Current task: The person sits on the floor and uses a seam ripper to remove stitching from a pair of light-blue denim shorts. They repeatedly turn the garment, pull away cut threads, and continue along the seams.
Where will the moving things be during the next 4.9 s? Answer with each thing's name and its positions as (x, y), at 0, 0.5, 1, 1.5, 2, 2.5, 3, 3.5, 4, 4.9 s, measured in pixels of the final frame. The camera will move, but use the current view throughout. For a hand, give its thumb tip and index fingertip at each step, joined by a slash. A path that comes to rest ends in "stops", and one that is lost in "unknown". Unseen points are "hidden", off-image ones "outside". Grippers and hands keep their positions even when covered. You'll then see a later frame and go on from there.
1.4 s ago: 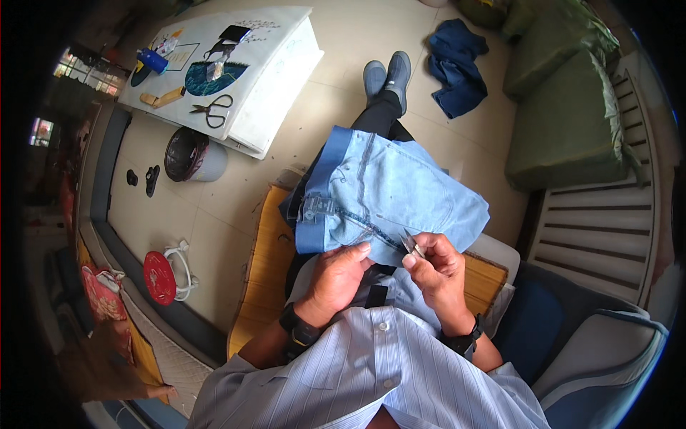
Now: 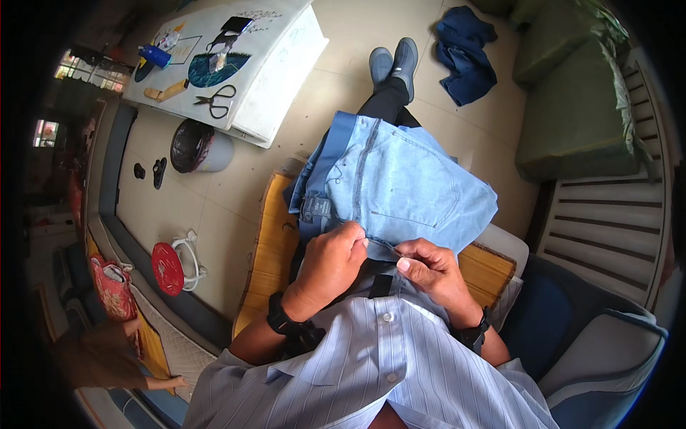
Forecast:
small metal thread snips: (397, 253) (382, 258) (381, 254) (380, 254) (378, 253) (376, 256) (373, 261) (394, 249) (423, 232) (429, 222)
left hand: (363, 241)/(358, 241) (359, 249)/(361, 253) (358, 251)/(360, 255) (358, 253)/(360, 257) (358, 253)/(359, 255) (358, 253)/(357, 254) (321, 247)/(321, 244) (310, 234)/(300, 215) (359, 230)/(359, 226) (361, 231)/(366, 227)
right hand: (401, 263)/(395, 259) (391, 257)/(379, 263) (392, 254)/(379, 262) (391, 252)/(379, 262) (385, 249)/(376, 259) (382, 251)/(375, 258) (378, 261)/(371, 266) (407, 251)/(391, 251) (430, 236)/(426, 233) (437, 225)/(430, 222)

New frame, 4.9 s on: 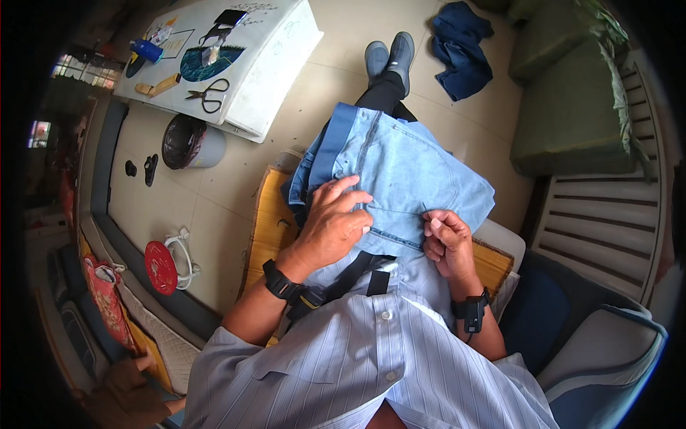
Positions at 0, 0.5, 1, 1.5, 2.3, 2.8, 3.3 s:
small metal thread snips: (428, 218) (427, 220) (411, 225) (408, 233) stops
left hand: (360, 227)/(365, 223) (341, 226)/(339, 227) (351, 248)/(364, 251) (358, 210)/(375, 199) (364, 217)/(373, 198) (362, 216)/(377, 199) (359, 214)/(377, 201)
right hand: (436, 221)/(429, 218) (435, 222)/(429, 220) (415, 233)/(413, 226) (404, 248)/(409, 232) stops

